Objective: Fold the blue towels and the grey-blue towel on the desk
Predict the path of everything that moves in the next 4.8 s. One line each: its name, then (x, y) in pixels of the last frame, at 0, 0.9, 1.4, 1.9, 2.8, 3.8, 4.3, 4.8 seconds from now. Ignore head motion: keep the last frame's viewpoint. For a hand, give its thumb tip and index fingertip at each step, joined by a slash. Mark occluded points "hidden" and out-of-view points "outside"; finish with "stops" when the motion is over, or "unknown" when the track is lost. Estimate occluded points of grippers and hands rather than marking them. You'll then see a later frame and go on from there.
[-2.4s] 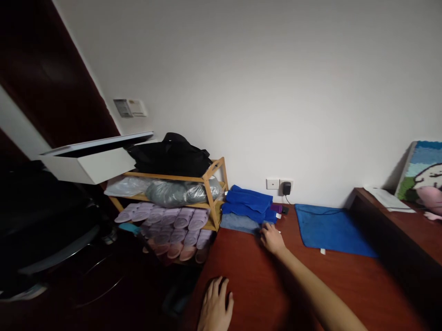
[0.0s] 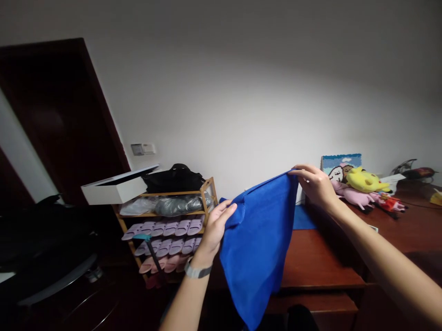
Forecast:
royal blue towel: (259, 244) (267, 272) (290, 248) (293, 255) (265, 241) (261, 259) stops
left hand: (238, 206)/(240, 204) (264, 223)/(261, 210) (256, 296)/(255, 305) (227, 283)/(226, 285) (201, 221)/(205, 220) (204, 295)/(211, 282) (210, 246)/(214, 246) (218, 243)/(220, 237)
right hand: (299, 175)/(288, 174) (267, 209)/(268, 211) (306, 175)/(312, 184) (341, 182)/(342, 184) (329, 207)/(326, 208) (320, 281)/(316, 272) (292, 251)/(291, 248) (292, 253)/(293, 246)

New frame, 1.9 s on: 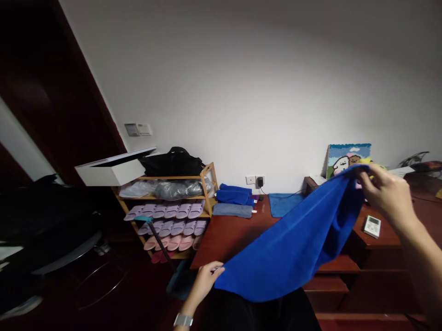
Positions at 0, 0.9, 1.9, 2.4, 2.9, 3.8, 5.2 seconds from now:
royal blue towel: (297, 246) (266, 230) (260, 245) (261, 245) (259, 245) (262, 246) (262, 246)
left hand: (226, 267)/(226, 268) (200, 207)/(204, 206) (203, 274)/(211, 263) (209, 230)/(213, 229) (217, 227)/(219, 221) (224, 228)/(223, 222) (224, 228)/(223, 221)
right hand: (358, 173)/(358, 176) (335, 199)/(331, 199) (315, 266)/(312, 257) (290, 238)/(289, 234) (289, 239)/(290, 232) (295, 225)/(299, 220) (296, 227)/(299, 221)

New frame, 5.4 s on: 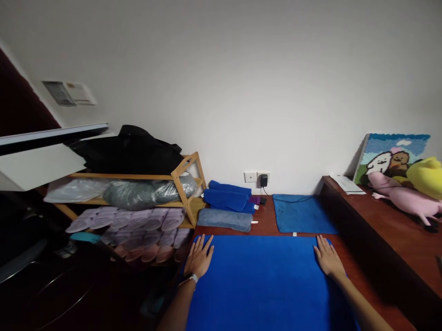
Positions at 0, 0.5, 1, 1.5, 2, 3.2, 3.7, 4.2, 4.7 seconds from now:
left hand: (211, 247)/(211, 235) (211, 249)/(211, 237) (212, 248)/(211, 236) (212, 247)/(211, 235) (203, 280)/(206, 263) (202, 281)/(205, 264) (209, 278)/(212, 265) outside/(352, 323) unknown
right hand: (314, 248)/(318, 237) (303, 246)/(307, 236) (245, 252)/(249, 239) (320, 251)/(321, 241) (232, 277)/(236, 256) (335, 256)/(330, 249) (327, 247)/(322, 239) (328, 247)/(322, 240) (334, 243)/(332, 243)

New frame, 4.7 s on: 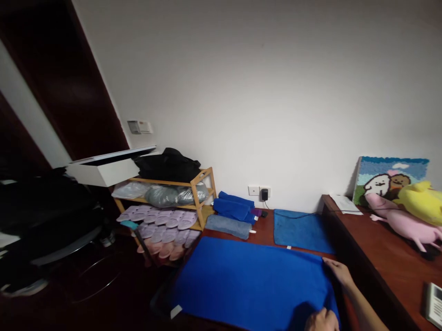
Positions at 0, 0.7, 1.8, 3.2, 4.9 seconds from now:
royal blue towel: (257, 280) (220, 280) (214, 283) (266, 274) (244, 284)
right hand: (323, 259)/(323, 260) (215, 229)/(214, 228) (220, 234)/(220, 233) (253, 226)/(249, 218) (266, 256)/(272, 247)

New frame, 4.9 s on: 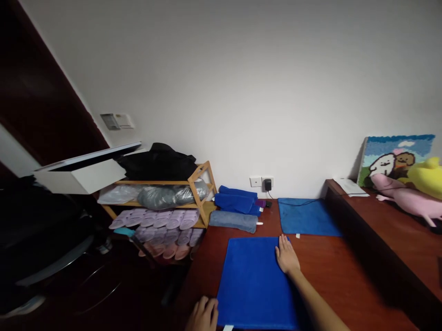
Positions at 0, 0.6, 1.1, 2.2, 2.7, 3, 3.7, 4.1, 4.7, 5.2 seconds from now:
royal blue towel: (257, 279) (257, 279) (257, 279) (257, 279) (257, 279) (257, 279) (257, 279) (257, 279) (257, 279) (256, 268)
left hand: (216, 299)/(222, 297) (254, 249)/(254, 238) (265, 252)/(265, 239) (274, 275)/(272, 257) (231, 278)/(228, 262) (260, 282)/(258, 263) (230, 285)/(228, 268) (242, 278)/(241, 262) (239, 261)/(236, 248) (244, 253)/(241, 240)
right hand: (276, 246)/(280, 236) (277, 247)/(280, 237) (277, 247)/(281, 237) (281, 276)/(285, 261) (281, 275)/(286, 261) (283, 293)/(288, 275) (282, 290)/(287, 273) (279, 266)/(282, 252) (279, 267)/(283, 254) (276, 246)/(279, 236)

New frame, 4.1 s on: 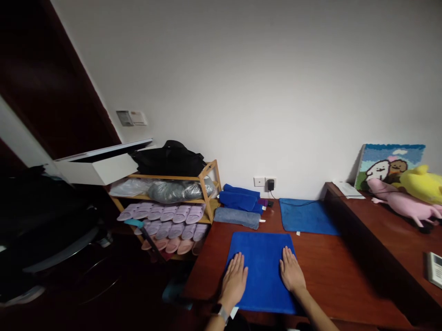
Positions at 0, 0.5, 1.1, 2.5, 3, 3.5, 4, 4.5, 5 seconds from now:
royal blue towel: (261, 269) (261, 269) (259, 260) (244, 251) (240, 263) (237, 273) outside (322, 219) (318, 263)
light blue square towel: (307, 216) (307, 216) (307, 216) (311, 233) (330, 273) (330, 273) (330, 273) (330, 273) hidden
left hand: (247, 268)/(245, 254) (243, 253)/(240, 242) (248, 246)/(245, 235) (221, 244)/(221, 234) unknown
right hand: (280, 259)/(284, 247) (280, 260)/(284, 249) (278, 241)/(281, 232) (298, 255)/(300, 244) (289, 300)/(286, 280) (284, 308)/(273, 299) (412, 323)/(385, 304) (391, 217)/(379, 211) (376, 302)/(366, 299)

